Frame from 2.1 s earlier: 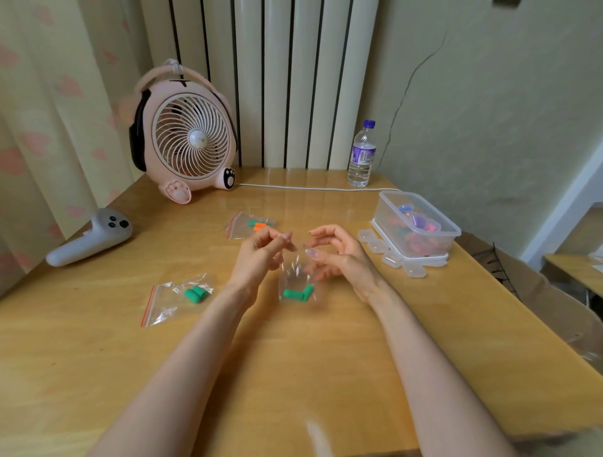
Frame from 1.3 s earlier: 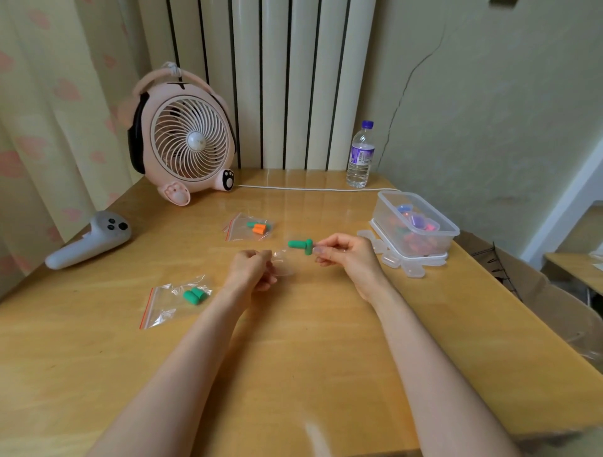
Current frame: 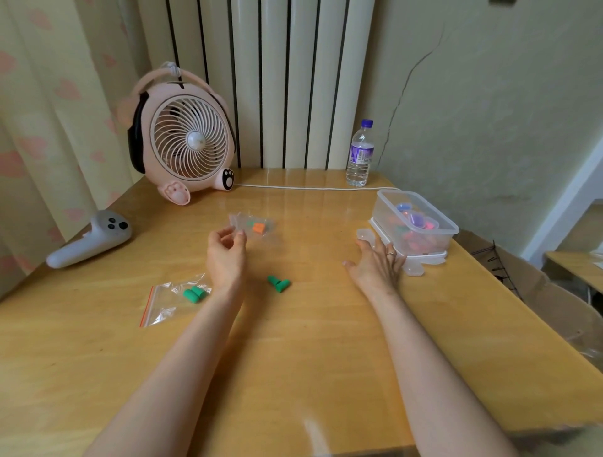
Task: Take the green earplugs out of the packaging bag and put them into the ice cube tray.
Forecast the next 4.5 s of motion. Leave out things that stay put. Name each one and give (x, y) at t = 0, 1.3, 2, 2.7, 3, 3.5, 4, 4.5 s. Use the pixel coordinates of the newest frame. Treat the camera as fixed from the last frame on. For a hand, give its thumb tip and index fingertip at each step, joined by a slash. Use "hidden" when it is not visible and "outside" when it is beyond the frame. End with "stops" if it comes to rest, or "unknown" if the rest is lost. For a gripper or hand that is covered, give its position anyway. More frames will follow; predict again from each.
clear zip bag: (253, 232) (242, 251) stops
green foam earplug: (273, 281) (273, 281) (273, 281) (273, 281) (272, 275) (283, 266) (296, 251) (301, 254)
green foam earplug: (283, 285) (283, 285) (283, 285) (282, 285) (286, 275) (292, 260) (298, 244) (304, 245)
small clear plastic case: hidden (307, 251) (300, 250) (264, 247) (261, 244) (265, 247) (278, 243) (279, 248)
left hand: (241, 231)/(236, 232) (305, 258)/(303, 246) (305, 248)/(295, 241) (278, 253)/(259, 242) (276, 246)/(261, 237) (282, 252)/(264, 240) (292, 254)/(273, 234) (296, 259)/(280, 241)
right hand: (346, 260)/(358, 239) (300, 258)/(299, 222) (298, 259)/(292, 240) (281, 291)/(285, 282) (273, 279)/(283, 276) (282, 271)/(291, 268) (297, 250)/(307, 244) (303, 250)/(312, 247)

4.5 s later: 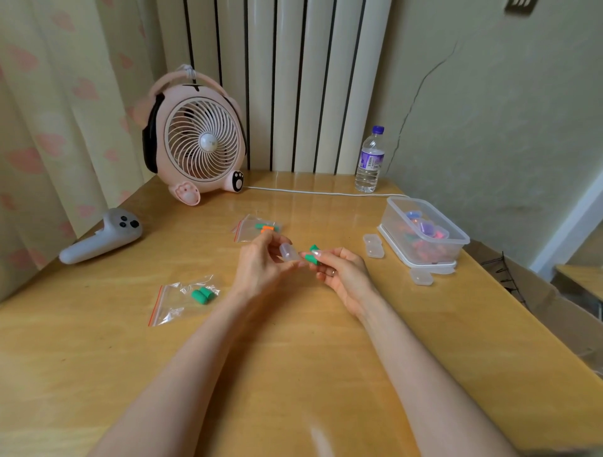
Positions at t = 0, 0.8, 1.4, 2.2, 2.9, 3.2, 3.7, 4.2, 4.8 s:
clear zip bag: (251, 254) (251, 254) (251, 254) (251, 254) (280, 252) (286, 253) (353, 279) stops
green foam earplug: (310, 259) (313, 250) (306, 256) (300, 256) (314, 259) (316, 259) (426, 219) hidden hidden
green foam earplug: (314, 250) (317, 238) (307, 240) (301, 251) (317, 252) (320, 253) (427, 215) hidden hidden
small clear plastic case: (288, 253) (292, 249) (296, 248) (296, 249) (317, 255) (320, 255) (425, 218) (433, 246) (433, 246)
small clear plastic case: (421, 277) (421, 277) (421, 277) (421, 277) (421, 277) (421, 277) (421, 277) (418, 271) (322, 255)
left hand: (305, 264)/(289, 245) (309, 270)/(289, 243) (318, 270)/(295, 242) (317, 267)/(288, 236) (262, 261)/(265, 255) (259, 260)/(261, 260) (326, 286)/(327, 286) (329, 284)/(334, 280) (328, 270)/(316, 246)
right hand: (312, 255)/(322, 252) (317, 246)/(324, 245) (308, 248)/(316, 247) (307, 245)/(311, 243) (312, 260)/(315, 249) (315, 261)/(321, 250) (425, 224)/(430, 215) (406, 272)/(427, 263) (322, 263)/(319, 243)

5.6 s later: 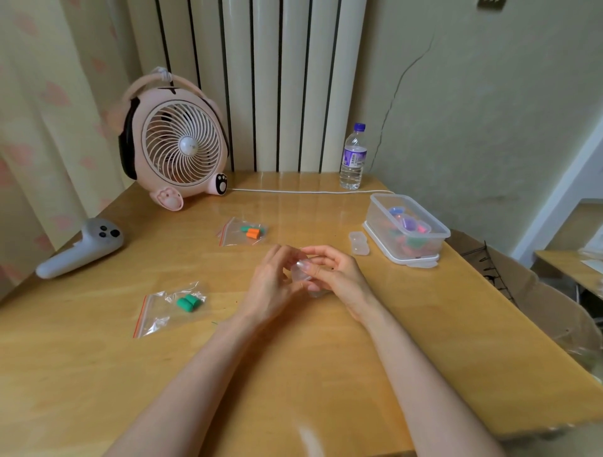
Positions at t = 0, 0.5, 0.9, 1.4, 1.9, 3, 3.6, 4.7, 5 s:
clear zip bag: (316, 290) (333, 283) (351, 276) outside outside hidden hidden hidden hidden
clear zip bag with red strip: (169, 309) (169, 309) (169, 309) (169, 309) (169, 309) (169, 309) (244, 270) (282, 293) (275, 297)
green foam earplug: (185, 304) (185, 304) (185, 304) (185, 304) (185, 304) (185, 304) (234, 260) (275, 305) (270, 310)
green foam earplug: (192, 301) (192, 301) (192, 301) (192, 301) (192, 301) (192, 301) (235, 253) (288, 304) (283, 309)
small clear plastic case: (301, 270) (360, 274) (371, 286) stops
left hand: (318, 285)/(305, 262) (315, 284)/(311, 282) (337, 256)/(336, 261) (531, 362)/(540, 367) outside (276, 297)/(270, 280) (224, 255)/(233, 253) (270, 263)/(278, 260) (274, 272)/(267, 278)
right hand: (300, 265)/(300, 253) (358, 269)/(361, 260) (356, 271)/(351, 253) (588, 450)/(585, 443) outside (357, 274)/(350, 267) (260, 275)/(263, 251) (291, 264)/(288, 262) (283, 275)/(279, 258)

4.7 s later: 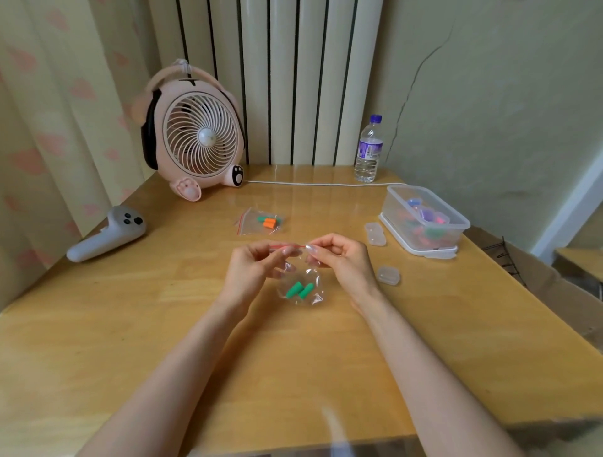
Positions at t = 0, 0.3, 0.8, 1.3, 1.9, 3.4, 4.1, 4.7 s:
clear zip bag with red strip: (301, 279) (294, 282) (288, 285) (298, 287) (287, 266) (292, 261) (294, 253) (230, 226)
green foam earplug: (294, 290) (290, 295) (285, 298) (297, 300) (287, 268) (256, 242) stops
green foam earplug: (306, 290) (302, 295) (295, 299) (308, 303) (302, 265) (293, 275) (286, 285) (286, 285)
left hand: (289, 249)/(298, 247) (293, 258)/(287, 263) (298, 260)/(288, 256) (290, 260)/(284, 261) (267, 251)/(260, 264) (284, 273)/(283, 259) (280, 272)/(276, 272) (220, 250)/(218, 256)
right hand: (310, 252)/(308, 249) (302, 261)/(298, 245) (294, 272)/(302, 269) (298, 269)/(294, 261) (320, 273)/(305, 259) (314, 245)/(312, 246) (314, 268)/(312, 269) (373, 267)/(367, 254)

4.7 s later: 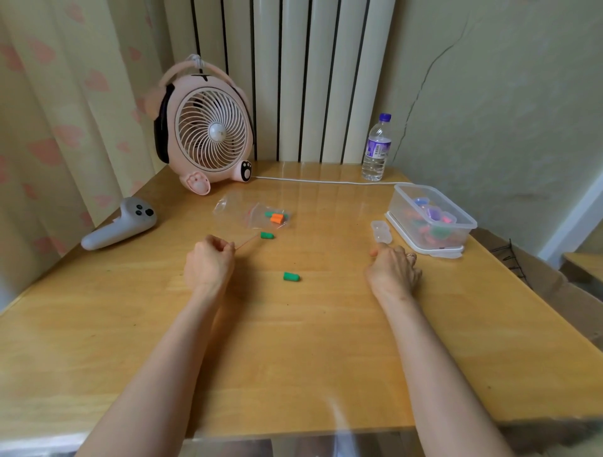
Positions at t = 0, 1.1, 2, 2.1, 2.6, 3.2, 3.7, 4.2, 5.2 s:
clear zip bag with red strip: (239, 219) (206, 241) stops
green foam earplug: (291, 277) (291, 277) (291, 277) (291, 277) (291, 277) (290, 278) (283, 268) (261, 257) (278, 251)
small clear plastic case: hidden (302, 253) (303, 252) (300, 252) (301, 253) (256, 247) (275, 259) (257, 253) (277, 244)
left hand: (228, 242)/(226, 249) (303, 264)/(308, 240) (316, 265)/(312, 234) (309, 259)/(303, 237) (313, 266)/(297, 246) (264, 250)/(245, 239) (290, 279)/(270, 254) (251, 250)/(243, 243) (274, 258)/(274, 232)
right hand: (379, 264)/(373, 252) (295, 253)/(297, 236) (298, 254)/(298, 233) (295, 262)/(296, 233) (299, 249)/(294, 239) (290, 282)/(292, 275) (288, 271)/(285, 266) (261, 242)/(266, 234) (274, 230)/(276, 235)

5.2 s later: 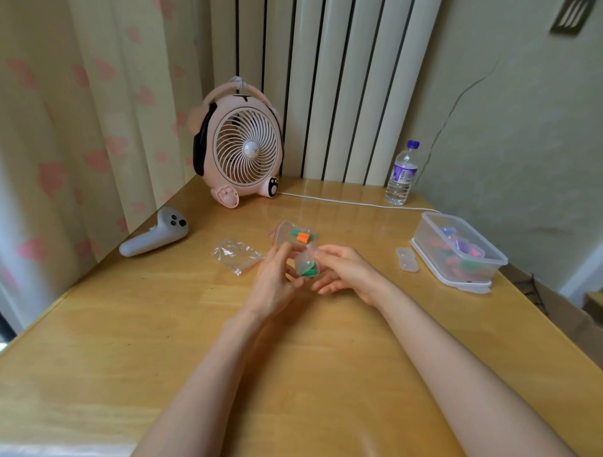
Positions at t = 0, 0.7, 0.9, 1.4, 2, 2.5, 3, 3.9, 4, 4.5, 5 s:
clear zip bag with red strip: (237, 256) (243, 251) (302, 253) (395, 283) outside outside outside hidden hidden hidden hidden
zip bag with orange and green earplugs: (293, 234) (293, 234) (293, 234) (293, 234) (293, 234) (293, 234) (293, 234) (293, 235) (294, 235) (328, 271) (344, 277)
green foam earplug: (310, 268) (327, 273) (360, 269) hidden hidden hidden hidden hidden hidden hidden hidden
green foam earplug: (309, 273) (324, 279) (353, 274) hidden hidden hidden hidden hidden hidden hidden hidden
small clear plastic case: (307, 266) (324, 273) (353, 269) (477, 239) hidden hidden hidden hidden hidden hidden hidden
left hand: (303, 279)/(305, 253) (260, 269)/(257, 251) (307, 271)/(313, 265) (376, 285)/(387, 283) (526, 345)/(534, 350) outside outside (313, 258)/(308, 240) (314, 257)/(310, 239) (321, 265)/(314, 254) (344, 262)/(325, 241)
right hand: (306, 252)/(305, 257) (328, 272)/(323, 262) (357, 269)/(352, 261) (478, 226)/(479, 216) (579, 370)/(582, 373) outside outside (365, 268)/(357, 264) (356, 267)/(349, 262) (339, 276)/(343, 264) (354, 271)/(356, 267)

